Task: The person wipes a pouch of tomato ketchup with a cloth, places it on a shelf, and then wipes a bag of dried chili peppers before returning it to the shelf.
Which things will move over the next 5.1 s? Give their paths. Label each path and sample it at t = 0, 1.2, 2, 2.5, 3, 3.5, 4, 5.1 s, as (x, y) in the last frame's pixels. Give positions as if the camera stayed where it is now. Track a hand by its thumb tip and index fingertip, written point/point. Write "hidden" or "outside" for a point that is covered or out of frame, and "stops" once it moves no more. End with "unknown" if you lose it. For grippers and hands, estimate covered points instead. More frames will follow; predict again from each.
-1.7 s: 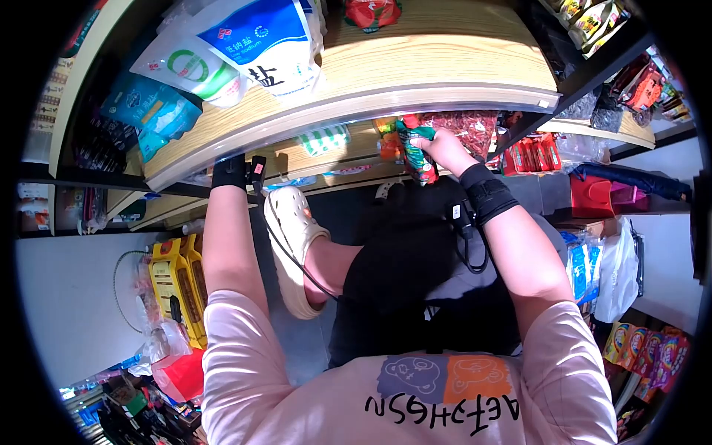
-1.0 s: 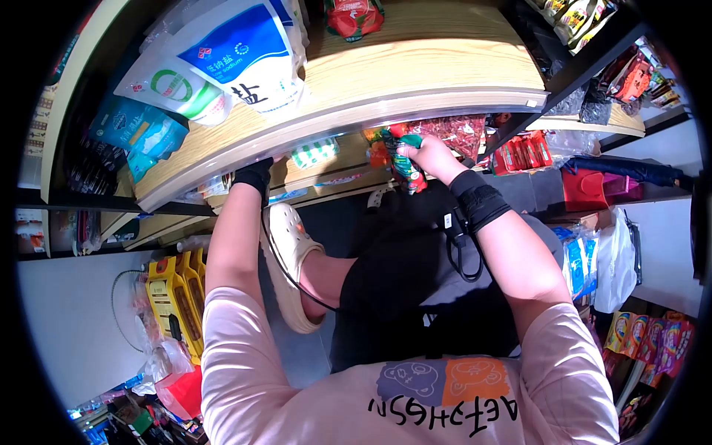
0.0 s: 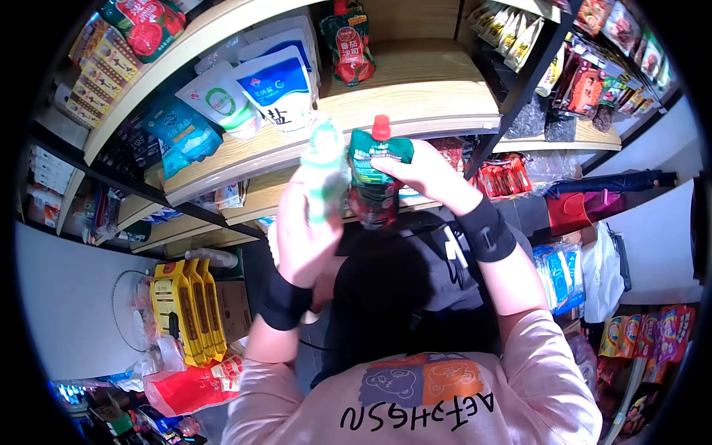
green and white striped cloth: (323, 167) (442, 357) (390, 315) (361, 335) (354, 336) (353, 336) (333, 294) (334, 229)
tomato ketchup pouch: (377, 176) (388, 369) (375, 260) (474, 321) (472, 345) (382, 343) (394, 337) (397, 196)
left hand: (335, 205)/(327, 176) (344, 342)/(399, 325) (381, 357)/(400, 324) (319, 335)/(358, 321) (318, 341)/(350, 316) (328, 330)/(365, 304) (376, 324)/(365, 282) (373, 254)/(364, 225)
right hand: (376, 161)/(369, 156) (414, 302)/(381, 258) (415, 287)/(381, 269) (454, 304)/(487, 240) (427, 314)/(458, 273) (366, 335)/(368, 289) (415, 302)/(388, 262) (387, 215)/(395, 168)

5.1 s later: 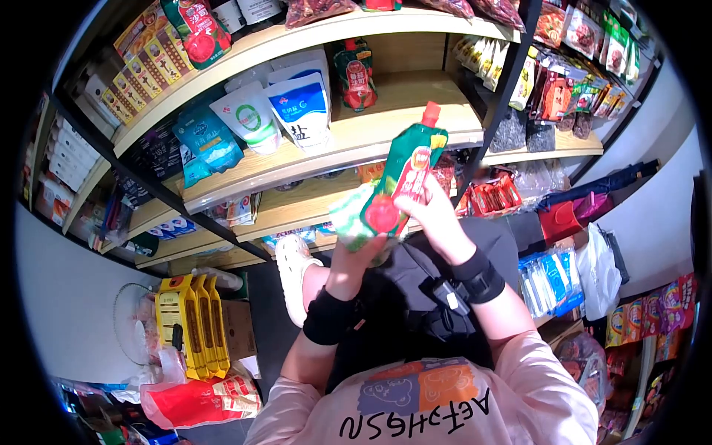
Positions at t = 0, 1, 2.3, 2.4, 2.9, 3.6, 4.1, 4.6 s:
green and white striped cloth: (352, 217) (314, 231) (355, 196) (362, 189) (387, 157) (377, 164) (382, 167) (345, 286)
tomato ketchup pouch: (405, 178) (361, 89) stops
tomato ketchup pouch: (197, 28) (197, 28) (197, 28) (197, 28) (193, 22) hidden (54, 290) (354, 219)
left hand: (386, 235)/(377, 214) (316, 242)/(313, 218) (322, 156)/(320, 144) (265, 93)/(268, 82) (216, 28)/(185, 37) unknown
right hand: (396, 200)/(400, 165) (356, 100)/(361, 87) (376, 217)/(348, 192) (374, 221)/(357, 185) (383, 197)/(381, 165) (395, 169)/(376, 160) (388, 196)/(376, 172) (361, 311)/(350, 282)

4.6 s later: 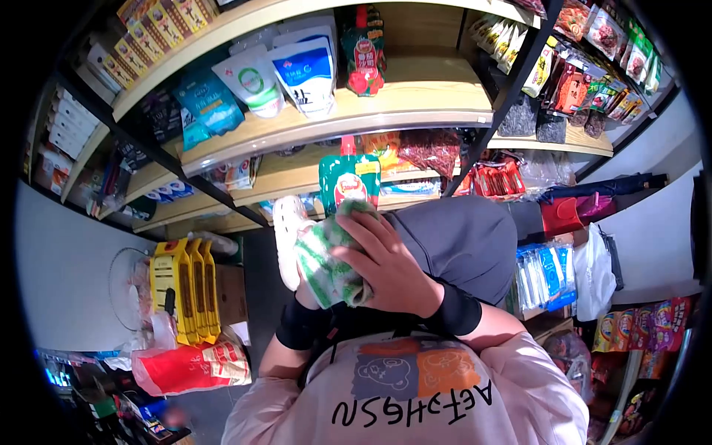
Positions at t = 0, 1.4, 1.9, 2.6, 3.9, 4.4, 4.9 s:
green and white striped cloth: (334, 256) (389, 255) (347, 298) (333, 262) (356, 220) (437, 68) (454, 80)
tomato ketchup pouch: (349, 187) (342, 238) (315, 237) (356, 292) (359, 276) (358, 198) (356, 65)
left hand: (322, 235)/(342, 213) (319, 252)/(340, 244) (295, 253)/(344, 240) (327, 264)/(354, 242) (334, 249)/(386, 247) (341, 192)/(357, 183) (364, 75)/(337, 59)
right hand: (349, 283)/(339, 251) (379, 266)/(372, 239) (365, 324)/(345, 303) (366, 275)/(336, 255) (378, 230)/(373, 214) (444, 69)/(444, 59) (380, 102)/(378, 81)

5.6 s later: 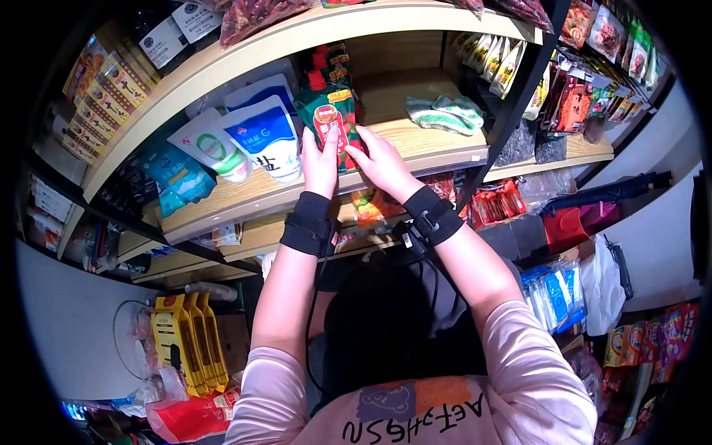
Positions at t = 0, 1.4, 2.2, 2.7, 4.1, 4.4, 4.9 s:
green and white striped cloth: (445, 113) (445, 113) (445, 113) (445, 113) (445, 113) (445, 113) (422, 115)
tomato ketchup pouch: outside outside outside outside outside (322, 293) (299, 301)
left hand: (334, 124)/(326, 118) (327, 127)/(318, 123) (326, 132)/(314, 127) (313, 184)/(284, 150) (273, 304)/(268, 280) (289, 321)/(325, 285) (276, 308)/(301, 290)
right hand: (349, 144)/(356, 124) (350, 142)/(350, 132) (350, 107)/(343, 97) (340, 48)/(329, 43) (339, 73)/(338, 50) (344, 372)/(326, 334) (433, 114)/(438, 106)

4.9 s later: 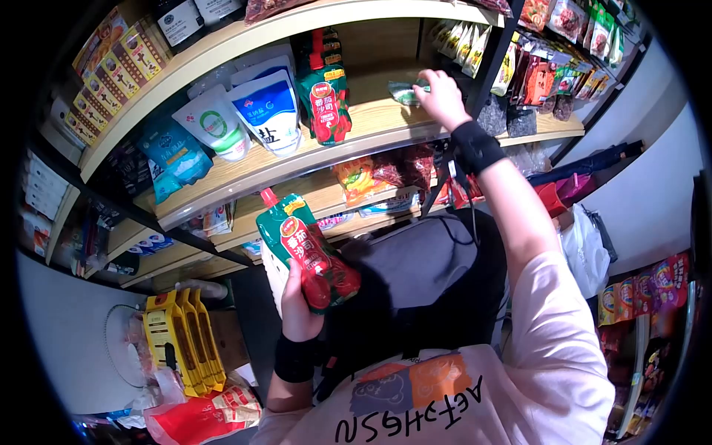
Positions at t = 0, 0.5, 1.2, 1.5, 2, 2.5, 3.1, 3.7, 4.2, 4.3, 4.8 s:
green and white striped cloth: (405, 92) (393, 107) (403, 103) (389, 105) (379, 200) (399, 258) (421, 312) (376, 347) (375, 345) (387, 296) (369, 368)
tomato ketchup pouch: (306, 251) (312, 264) (318, 264) (320, 264) (346, 263) (398, 300) (338, 274) (339, 264) (369, 312) (355, 324) (336, 283)
left hand: (285, 257)/(308, 239) (293, 266)/(314, 253) unknown
right hand: (415, 89)/(419, 84) (375, 115)/(381, 96) (356, 112)/(359, 105) (398, 109)/(407, 95) (417, 213)/(411, 188) (419, 260)/(413, 238) (439, 310)/(429, 274) (397, 346)/(385, 325) (402, 340)/(384, 333) (414, 299)/(396, 282) (394, 368)/(376, 358)

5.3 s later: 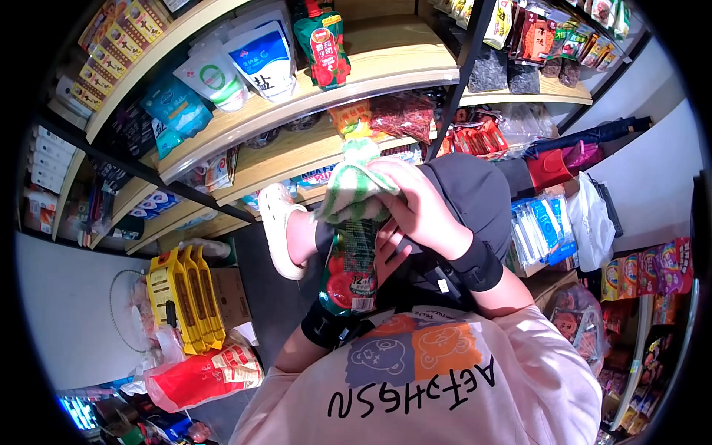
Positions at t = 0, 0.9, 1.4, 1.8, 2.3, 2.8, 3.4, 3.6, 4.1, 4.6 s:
green and white striped cloth: (356, 187) (348, 275) (349, 157) (316, 135) stops
tomato ketchup pouch: (354, 254) (328, 221) (283, 227) (278, 216) (306, 146) (407, 18) (368, 11) (364, 15) (362, 0) (362, 0)
left hand: (352, 232)/(383, 215) (320, 239)/(341, 225) (271, 217)/(288, 199) (262, 211)/(283, 203) (304, 144)/(295, 133) (404, 43)/(378, 19) (402, 68)/(388, 48) (388, 57)/(379, 38) outside outside
right hand: (392, 196)/(369, 170) (379, 261)/(352, 251) (354, 142)/(340, 141) (309, 115)/(307, 109) (335, 147)/(324, 147) (403, 38)/(404, 31) (360, 9)/(363, 3) (362, 8)/(368, 2) (375, 22)/(369, 1) (545, 150)/(549, 113)

